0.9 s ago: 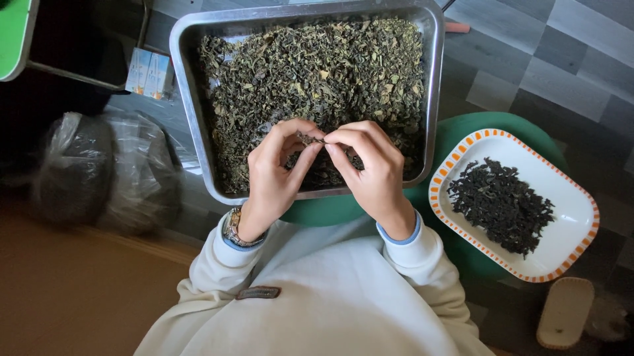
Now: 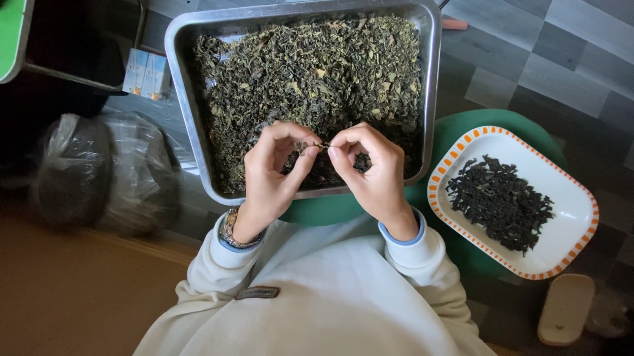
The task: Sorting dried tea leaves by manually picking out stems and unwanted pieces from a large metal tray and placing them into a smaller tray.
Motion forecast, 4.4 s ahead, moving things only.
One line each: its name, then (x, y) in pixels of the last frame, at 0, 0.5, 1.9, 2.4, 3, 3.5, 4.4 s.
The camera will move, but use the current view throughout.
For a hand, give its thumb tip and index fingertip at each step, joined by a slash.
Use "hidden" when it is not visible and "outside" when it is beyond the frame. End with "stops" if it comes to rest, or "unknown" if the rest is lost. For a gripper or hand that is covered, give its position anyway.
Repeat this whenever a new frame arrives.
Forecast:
dried tea leaf piece with stem: (323, 144) (329, 142) (385, 160) hidden hidden hidden hidden
left hand: (314, 147)/(308, 135) (318, 152)/(328, 148) (280, 128)/(274, 123) (320, 170)/(300, 144) (313, 138)/(312, 136) (316, 147)/(308, 133) (322, 128)/(316, 122)
right hand: (333, 145)/(332, 146) (336, 145)/(328, 136) (394, 157)/(391, 156) (539, 211)/(544, 215) (399, 185)/(402, 179) (335, 132)/(336, 124) (434, 171)/(441, 170)

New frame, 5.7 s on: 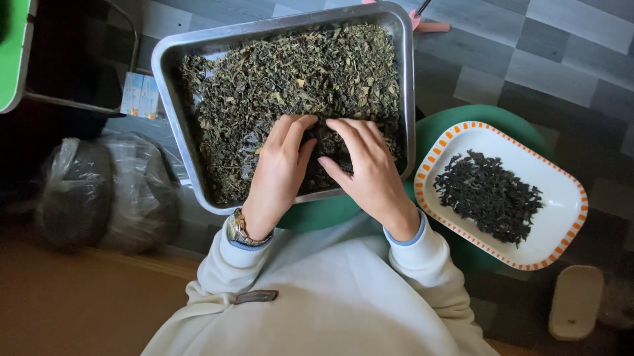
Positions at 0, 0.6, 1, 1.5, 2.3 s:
small dark tea leaf piece: hidden hidden (333, 134) (327, 131) (355, 154)
left hand: (312, 138)/(316, 118) (321, 136)/(323, 114) (328, 141)/(327, 122) (325, 140)/(323, 123) (309, 136)/(313, 128)
right hand: (322, 156)/(327, 121) (328, 150)/(328, 119) (343, 135)/(336, 119) (337, 126)/(332, 122) (364, 153)/(361, 150)

